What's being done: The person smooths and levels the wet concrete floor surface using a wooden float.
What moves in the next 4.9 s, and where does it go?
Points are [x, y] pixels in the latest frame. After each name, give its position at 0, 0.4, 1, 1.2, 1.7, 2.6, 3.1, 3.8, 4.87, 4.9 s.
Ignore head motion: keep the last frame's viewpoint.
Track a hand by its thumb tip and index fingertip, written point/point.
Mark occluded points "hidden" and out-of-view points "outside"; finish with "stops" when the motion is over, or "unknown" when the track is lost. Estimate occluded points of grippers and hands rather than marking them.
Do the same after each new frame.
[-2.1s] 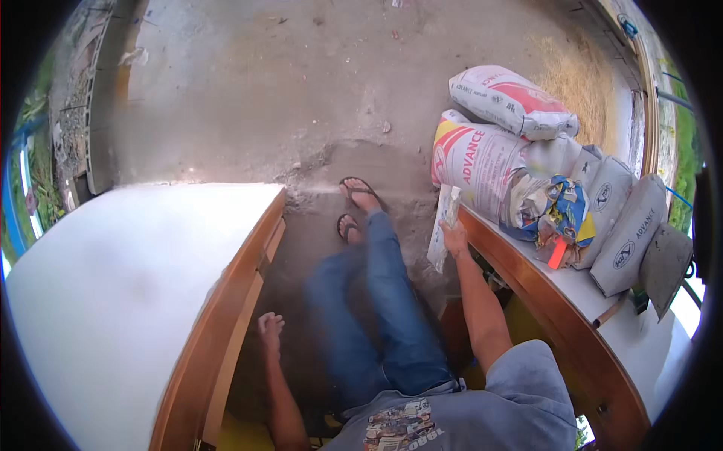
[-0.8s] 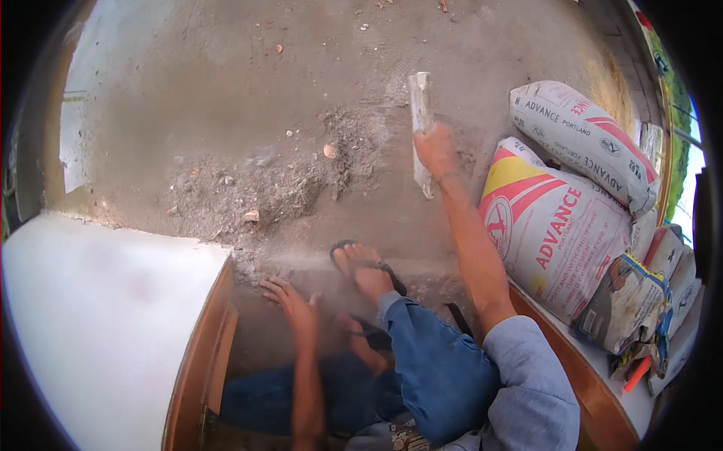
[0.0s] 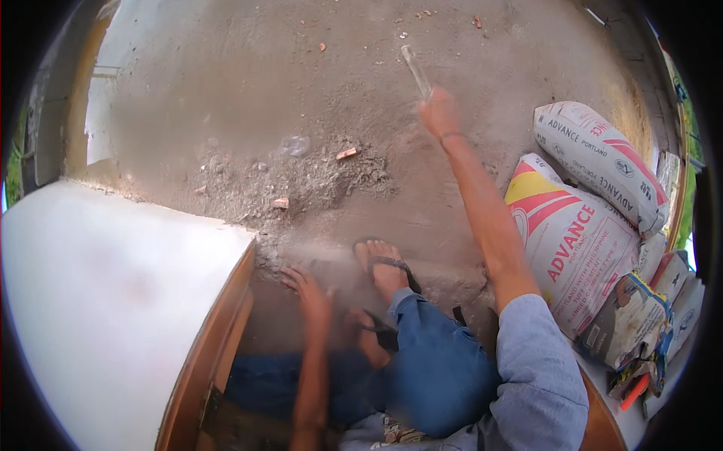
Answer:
wooden-handled concrete float: [425, 90] [354, 76] [497, 181] [435, 173] [418, 110] [448, 201] [322, 153] [312, 116] [278, 137] [278, 136]
left hand: [335, 287]/[294, 266] [339, 285]/[298, 263] [342, 283]/[301, 262] [341, 284]/[301, 264] [344, 284]/[303, 262] [343, 284]/[303, 261] [349, 280]/[306, 259] [358, 272]/[317, 252] [365, 261]/[322, 239] [365, 261]/[322, 238]
right hand: [421, 102]/[426, 99] [363, 87]/[365, 84] [489, 178]/[497, 177] [430, 170]/[438, 166] [411, 111]/[418, 108] [441, 198]/[455, 191] [316, 151]/[324, 133] [306, 101]/[306, 86] [284, 138]/[273, 124] [283, 137]/[272, 122]

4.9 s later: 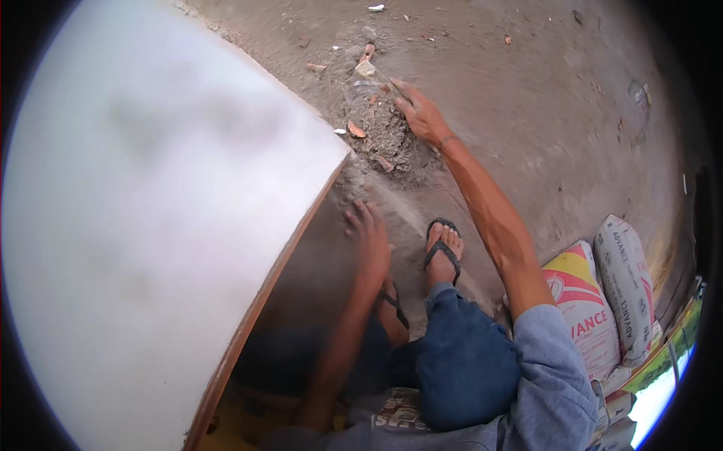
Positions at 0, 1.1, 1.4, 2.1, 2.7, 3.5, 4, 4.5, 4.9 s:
wooden-handled concrete float: [393, 95] [398, 98] [409, 95] [531, 46] hidden hidden hidden hidden hidden
left hand: [390, 245]/[370, 204] [405, 239]/[383, 196] [405, 235]/[383, 195] [357, 310]/[352, 297] outside/[424, 447] unknown
right hand: [398, 100]/[394, 79] [406, 98]/[400, 79] [418, 91]/[410, 76] [547, 38]/[524, 8] unknown

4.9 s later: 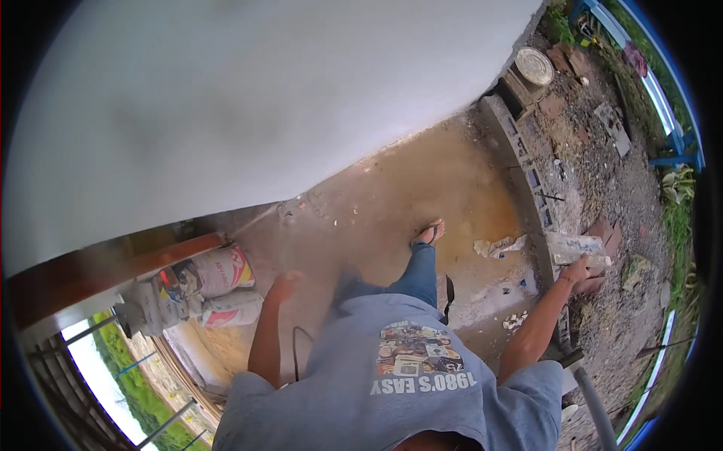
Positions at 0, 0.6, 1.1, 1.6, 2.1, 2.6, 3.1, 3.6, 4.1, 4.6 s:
wooden-handled concrete float: [576, 250] [389, 199] [325, 221] [274, 237] [272, 245] [296, 235] [292, 211] [289, 221] [299, 222] [305, 217]
left hand: [299, 278]/[301, 279] [282, 318]/[287, 319] [287, 299]/[296, 302] [298, 286]/[301, 283] [334, 300]/[337, 296] [333, 301]/[339, 297] [339, 306]/[344, 302] stops
right hand: [584, 252]/[583, 257] [388, 203]/[392, 191] [330, 226]/[327, 218] [279, 236]/[273, 235] [270, 240]/[268, 244] [298, 232]/[294, 230] [297, 213]/[294, 208] [297, 222]/[293, 218] [304, 222]/[300, 217] [308, 217]/[303, 213]

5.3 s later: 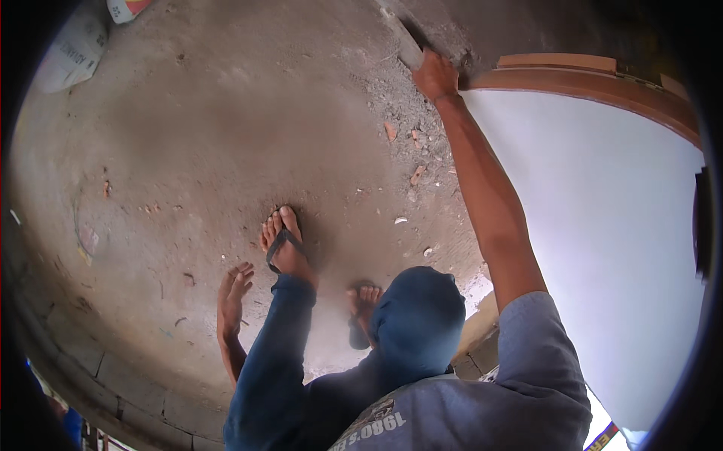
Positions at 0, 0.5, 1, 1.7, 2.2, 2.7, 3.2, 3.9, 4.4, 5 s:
wooden-handled concrete float: [411, 50] [462, 126] [452, 127] [473, 174] [475, 176] [470, 150] [454, 153] [468, 162] [479, 168] [456, 144]
left hand: [239, 274]/[247, 266] [236, 272]/[243, 265] [239, 265]/[248, 258] [236, 258]/[249, 251] [235, 256]/[246, 249] [240, 248]/[250, 240] [237, 259]/[249, 252] stops
right hand: [416, 69]/[421, 56] [463, 139]/[469, 126] [452, 143]/[461, 129] [473, 185]/[477, 174] [467, 197]/[477, 185] [468, 166]/[475, 151] [458, 166]/[462, 152] [472, 176]/[477, 164] [478, 185]/[484, 172] [454, 160]/[459, 147]

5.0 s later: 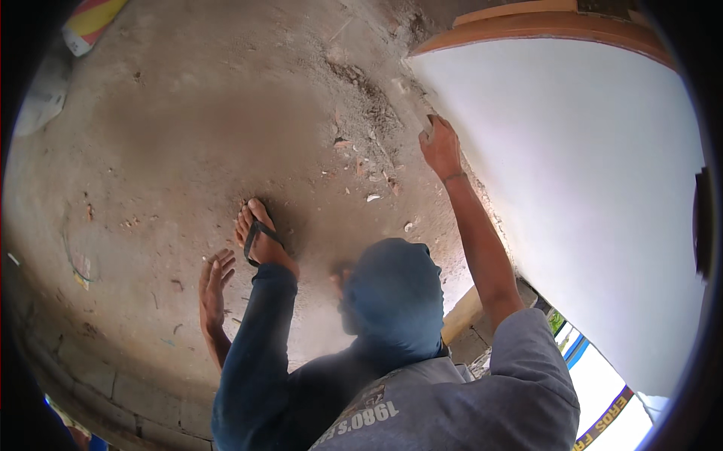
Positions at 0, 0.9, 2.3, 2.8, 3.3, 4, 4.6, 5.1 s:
wooden-handled concrete float: [423, 113] [357, 20] [355, 98] [340, 131] [368, 143] [431, 227] [401, 189] [383, 192]
left hand: [213, 261]/[226, 252] [211, 268]/[223, 258] [205, 262]/[219, 247] [194, 245]/[211, 229] [173, 109]/[174, 100] [321, 128]/[314, 100] [349, 135]/[348, 109] [351, 131]/[352, 111]
right hand: [422, 129]/[426, 115] [367, 44]/[371, 35] [371, 104]/[364, 91] [357, 131]/[342, 119] [387, 164]/[381, 144] [442, 230]/[440, 225] [414, 197]/[411, 194] [399, 199]/[397, 196]

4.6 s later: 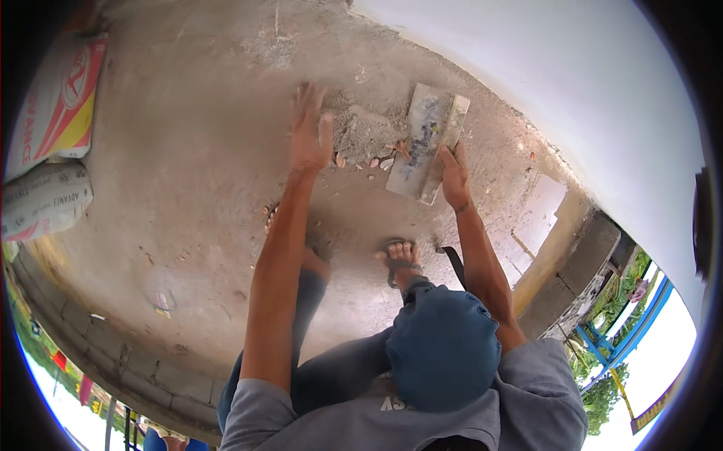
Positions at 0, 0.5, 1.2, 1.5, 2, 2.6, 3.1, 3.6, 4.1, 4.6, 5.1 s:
wooden-handled concrete float: [427, 143] [407, 152] [380, 136] [396, 155] [516, 359] [574, 368] [562, 375] [535, 315] [431, 98] [367, 108] [360, 141]
left hand: [329, 114]/[323, 86] [329, 109]/[330, 85] [353, 114]/[352, 87] [128, 178]/[188, 94] [141, 330]/[150, 298] [396, 380]/[364, 352] [484, 359]/[448, 336] [402, 369]/[380, 353] [374, 334]/[364, 305] [395, 347]/[388, 309] [412, 353]/[404, 315]
right hand: [443, 148]/[441, 145] [426, 155]/[425, 152] [389, 135]/[384, 119] [421, 173]/[410, 135] [543, 377]/[542, 302] [572, 379]/[575, 361] [565, 381]/[563, 378] [540, 320]/[542, 312] [431, 115]/[440, 95] [374, 124]/[378, 104] [345, 145]/[325, 134]

